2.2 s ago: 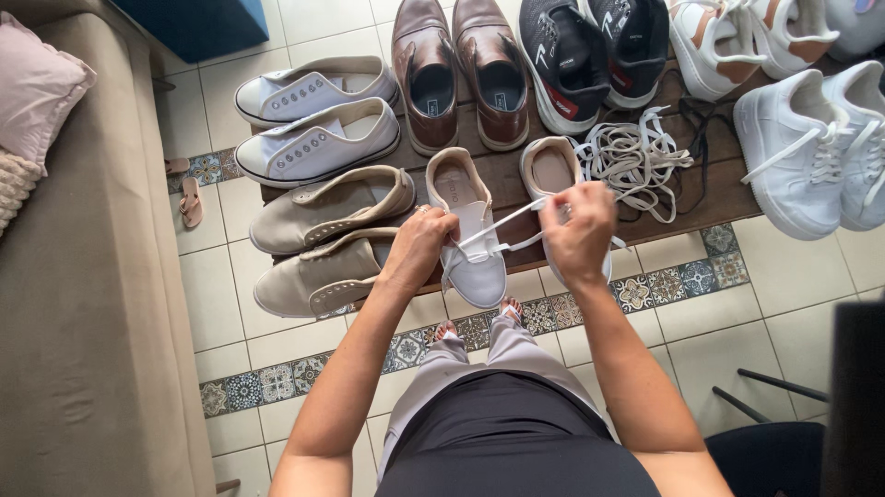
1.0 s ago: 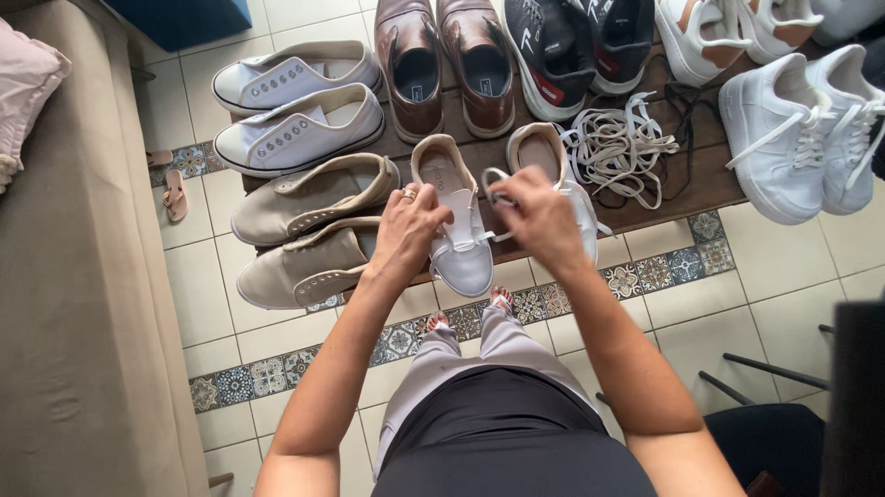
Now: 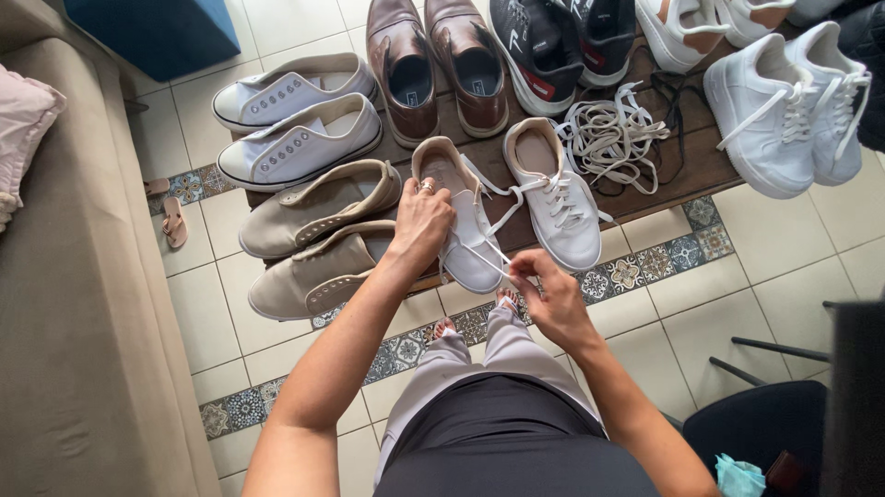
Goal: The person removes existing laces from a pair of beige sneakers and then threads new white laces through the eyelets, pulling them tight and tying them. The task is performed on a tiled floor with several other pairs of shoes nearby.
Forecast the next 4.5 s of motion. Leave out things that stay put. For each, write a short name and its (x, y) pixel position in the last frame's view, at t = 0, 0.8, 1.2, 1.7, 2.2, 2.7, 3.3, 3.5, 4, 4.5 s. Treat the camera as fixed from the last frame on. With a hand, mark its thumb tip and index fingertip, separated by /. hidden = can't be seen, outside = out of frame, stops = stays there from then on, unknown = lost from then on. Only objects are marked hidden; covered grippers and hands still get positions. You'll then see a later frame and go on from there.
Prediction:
white sneaker with beige lining: (456, 215) (453, 208) (452, 210) (453, 211) (451, 213) (451, 209) (466, 194) (466, 191) stops
white shoelace: (495, 246) (520, 239) (481, 220) (509, 217) (474, 229) (481, 216) (497, 197) (506, 198) (546, 272) (581, 258)
left hand: (442, 218)/(441, 221) (435, 232)/(450, 223) (440, 238)/(451, 232) (434, 238)/(447, 233) (433, 240)/(445, 237) (438, 231)/(448, 230) (477, 201)/(489, 190) (486, 196)/(488, 192) (493, 192)/(491, 188) (497, 193)/(495, 189)
right hand: (512, 279)/(514, 266) (562, 241)/(564, 222) (468, 234)/(473, 231) (553, 200)/(563, 195) (476, 225)/(473, 219) (499, 206)/(500, 208) (502, 222)/(504, 204) (494, 219)/(502, 216) (558, 316)/(568, 312) (532, 248)/(553, 231)

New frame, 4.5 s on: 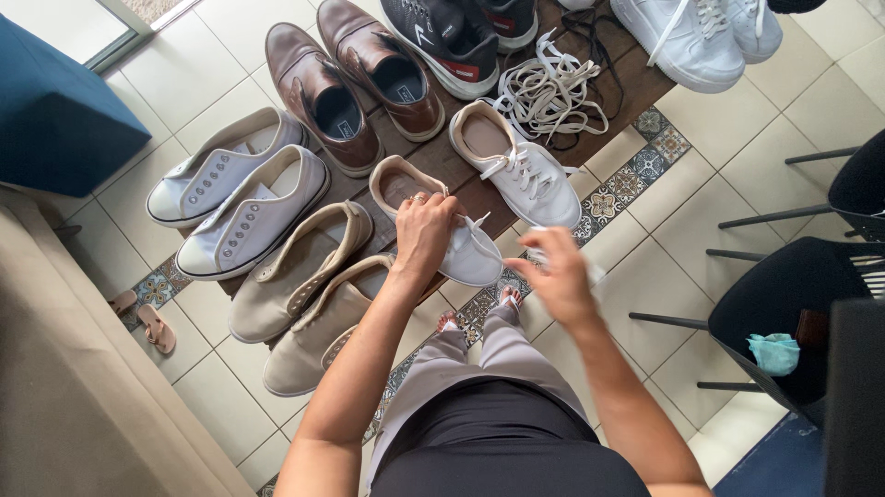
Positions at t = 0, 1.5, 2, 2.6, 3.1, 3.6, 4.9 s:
white sneaker with beige lining: (436, 222) (443, 265) stops
white sneaker with beige lining: (516, 167) (534, 225) (537, 216) (518, 230) (509, 233) (508, 231) (519, 238)
white shoelace: (560, 262) (555, 128) hidden hidden hidden hidden hidden
white shoelace: (523, 168) (523, 168) (545, 222) (520, 227) (509, 239) (524, 201) (511, 227)
left hand: (461, 218)/(458, 214) (540, 239)/(521, 206) (518, 224)/(514, 200) (473, 223)/(478, 217) (472, 226)/(475, 220) (468, 222)/(469, 222) (517, 244)/(506, 236)
right hand: (509, 264)/(525, 242) (554, 126)/(561, 110) (542, 219)/(524, 187) (550, 208)/(541, 195) (491, 231)/(492, 218) (563, 177)/(571, 180) (509, 199)/(502, 194)

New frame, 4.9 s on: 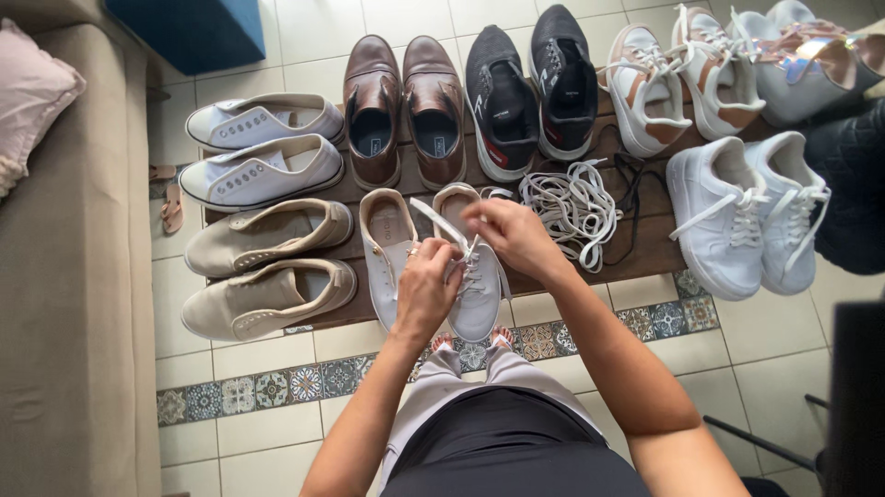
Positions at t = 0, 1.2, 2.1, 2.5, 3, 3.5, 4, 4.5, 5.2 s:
white shoelace: (465, 251) (435, 248) (447, 262) (482, 238) (465, 236) (474, 247) (463, 240) (457, 245) (509, 231)
left hand: (464, 267)/(458, 257) (403, 241)/(400, 240) (446, 253)/(444, 243) (465, 208)/(461, 190) (433, 242)/(433, 237) (433, 239)/(435, 236) (425, 243)/(431, 236) (425, 252)/(428, 244) (429, 239)/(437, 235)
right hand: (471, 225)/(466, 219) (477, 243)/(473, 240) (471, 240)/(464, 230) (527, 202)/(516, 202) (450, 250)/(448, 238) (492, 240)/(504, 231) (445, 243)/(450, 235) (460, 251)/(454, 234) (568, 208)/(562, 212)

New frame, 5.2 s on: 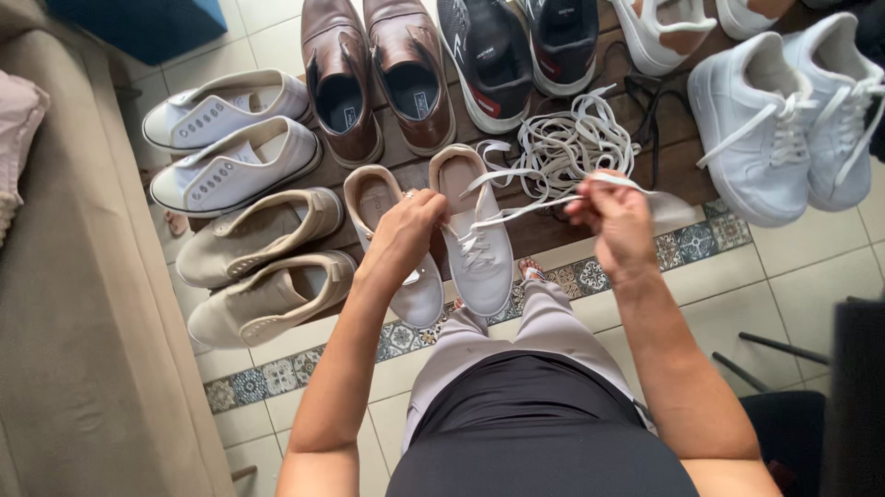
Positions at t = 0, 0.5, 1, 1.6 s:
white sneaker with beige lining: (472, 231) (504, 197) (529, 178) (517, 190)
white shoelace: (526, 207) (500, 152) (530, 166) (512, 196)
left hand: (433, 223)/(441, 218) (493, 210)/(489, 201) (513, 198)/(508, 191) (490, 202)/(485, 197)
right hand: (596, 178)/(589, 182) (502, 150)/(496, 123) (542, 181)/(531, 163) (536, 175)/(525, 173)

